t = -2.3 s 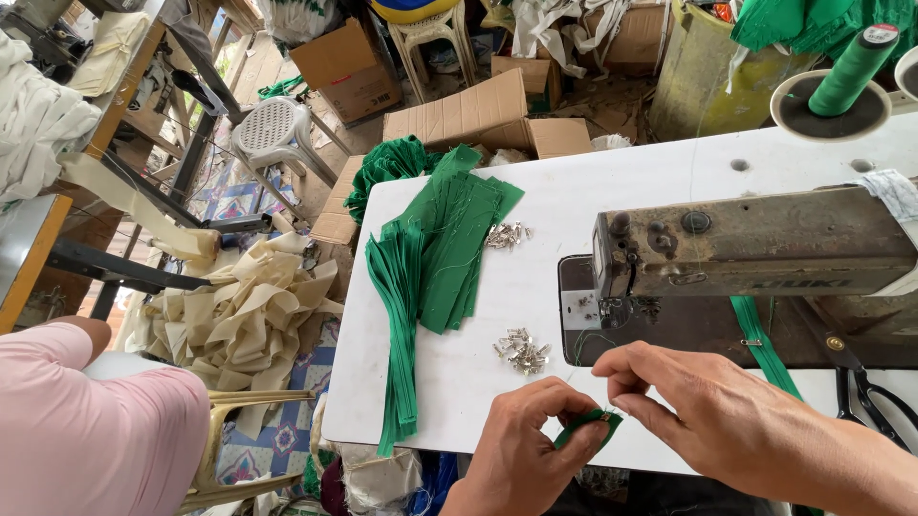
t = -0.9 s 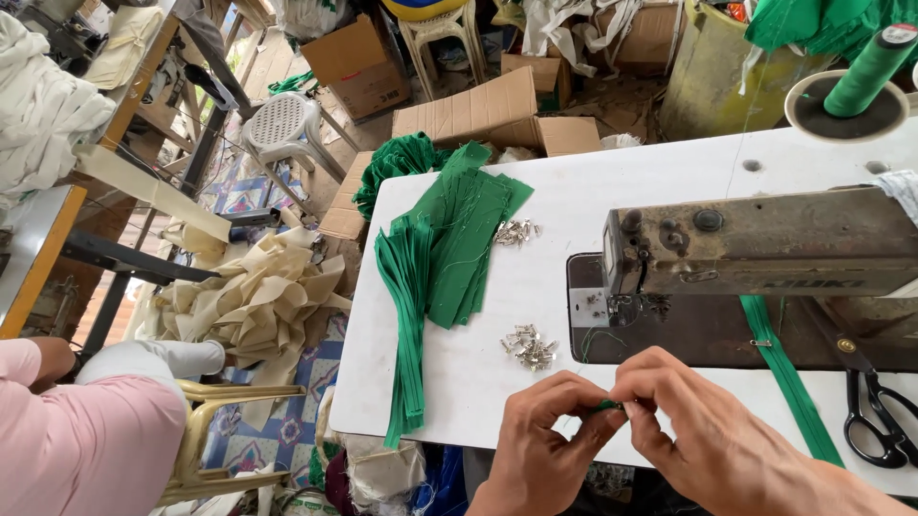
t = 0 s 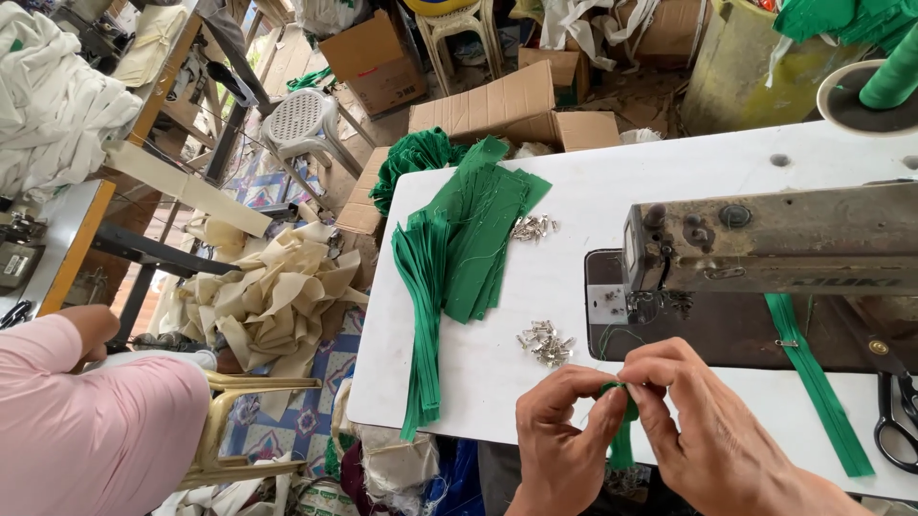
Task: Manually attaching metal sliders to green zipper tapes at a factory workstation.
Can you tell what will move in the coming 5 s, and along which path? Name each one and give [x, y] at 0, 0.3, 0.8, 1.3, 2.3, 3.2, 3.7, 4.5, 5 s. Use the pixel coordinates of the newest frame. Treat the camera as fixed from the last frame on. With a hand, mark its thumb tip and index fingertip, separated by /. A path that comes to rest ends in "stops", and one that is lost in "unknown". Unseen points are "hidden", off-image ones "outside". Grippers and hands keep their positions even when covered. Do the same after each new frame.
green zipper tape: [621, 424] [616, 429] [601, 402] [627, 414] [632, 416] [633, 425] [640, 432] [635, 450] [628, 428]
small metal zipper slider: hidden hidden hidden hidden [605, 387] [614, 387] [620, 389] [629, 398] [617, 391]
left hand: [621, 388]/[624, 384] [623, 392]/[622, 399] [619, 399]/[618, 389] [633, 407]/[629, 409] [620, 397]/[622, 390] [610, 391]/[621, 387] [624, 396]/[632, 377] [619, 399]/[618, 407] [609, 389]/[618, 384]
right hand: [639, 397]/[628, 371] [635, 404]/[624, 389] [640, 402]/[620, 346] [643, 407]/[625, 378] [627, 420]/[634, 369] [621, 414]/[635, 395] [634, 397]/[642, 418] [628, 398]/[650, 426] [628, 398]/[644, 427]

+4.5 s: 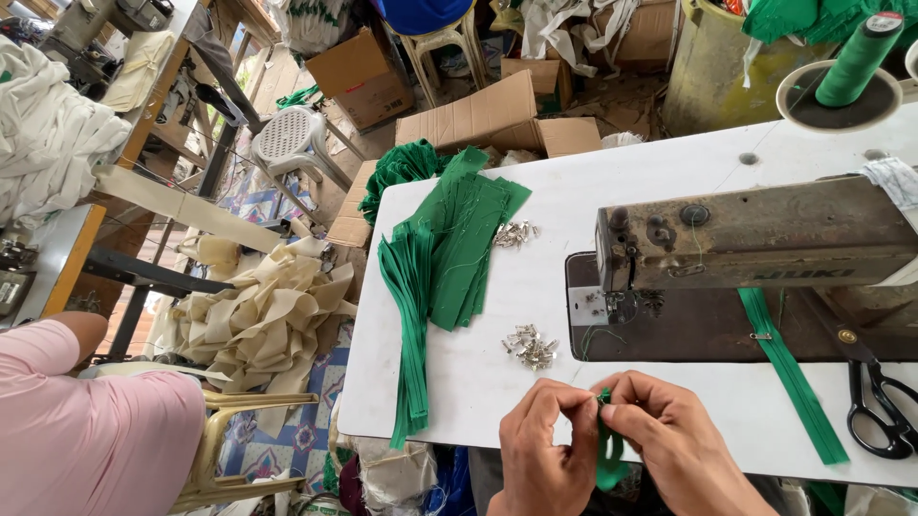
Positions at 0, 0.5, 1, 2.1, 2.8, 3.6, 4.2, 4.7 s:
green zipper tape: [610, 447] [603, 426] [611, 431] [583, 421] [596, 421] [591, 415] [572, 413] [590, 400]
small metal zipper slider: [602, 397] [592, 390] [596, 402] [583, 395] [605, 407] [597, 399] [597, 393] [613, 364]
left hand: [589, 398]/[590, 406] [582, 389]/[592, 384] [590, 399]/[600, 392] [582, 398]/[594, 397] [594, 408]/[595, 410] [591, 404]/[589, 416] [594, 402]/[588, 398] [581, 417]/[584, 418]
right hand: [605, 397]/[627, 424] [604, 397]/[621, 425] [607, 415]/[608, 430] [609, 427]/[618, 403] [623, 407]/[600, 373] [609, 405]/[601, 390] [610, 413]/[606, 388] [629, 381]/[622, 358]

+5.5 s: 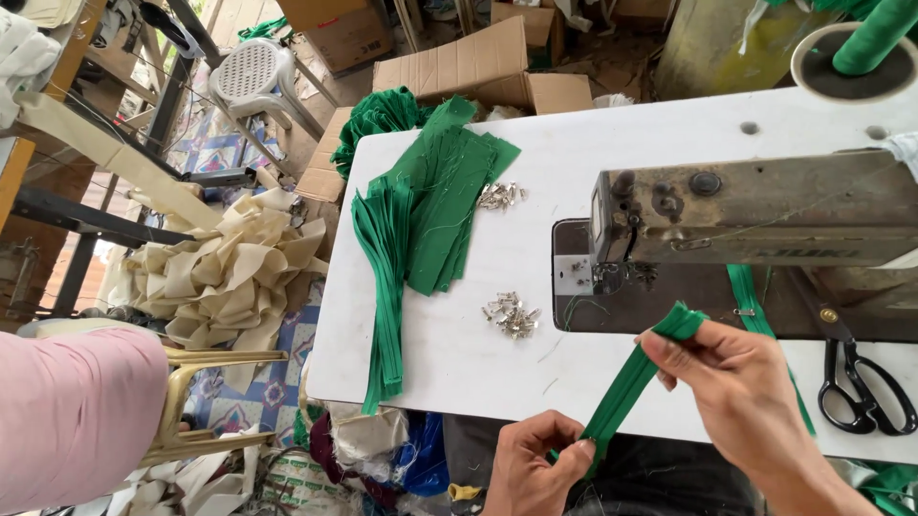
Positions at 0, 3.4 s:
green zipper tape: [625, 390] [768, 294]
left hand: [590, 438]/[586, 451] [337, 301]/[342, 304]

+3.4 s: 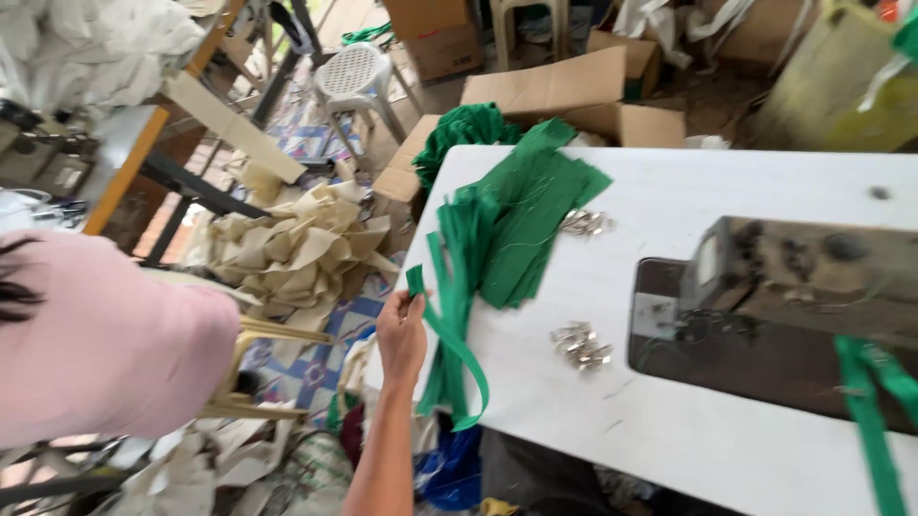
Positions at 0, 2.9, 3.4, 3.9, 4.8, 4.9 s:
green zipper tape: [459, 351] hidden hidden [567, 499] [546, 483] [544, 475]

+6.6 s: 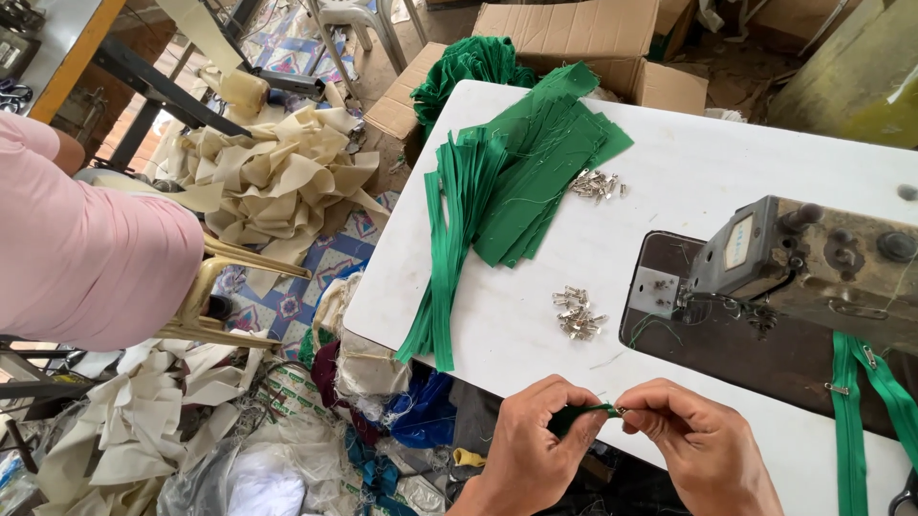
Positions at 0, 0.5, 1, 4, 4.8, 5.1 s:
green zipper tape: [577, 417] [577, 418] [581, 421] [648, 488] [632, 440] [625, 443]
small metal zipper slider: [620, 411] [616, 412] [614, 416] hidden [645, 420] [647, 421]
left hand: [604, 409]/[601, 409] [603, 412]/[601, 408] [606, 415]/[604, 414] [666, 448]/[656, 450] [647, 420]/[647, 420] [647, 421]/[644, 412]
right hand: [633, 416]/[622, 407] [631, 418]/[620, 409] [624, 419]/[621, 422] [669, 447]/[668, 450] [659, 416]/[646, 432] [661, 416]/[652, 434]

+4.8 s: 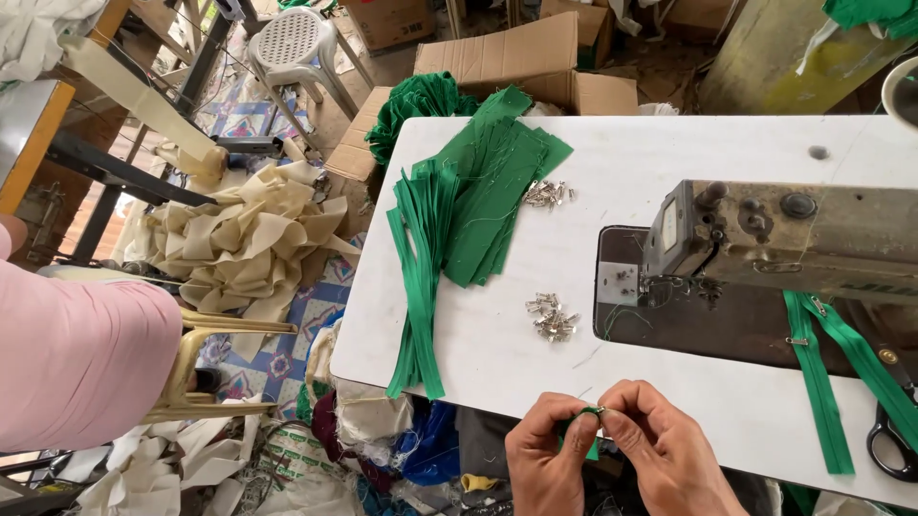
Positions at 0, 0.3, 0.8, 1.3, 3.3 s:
left hand: [592, 411]/[595, 411] [589, 412]/[588, 404] [573, 414]/[572, 410] [573, 418]/[569, 417] unknown

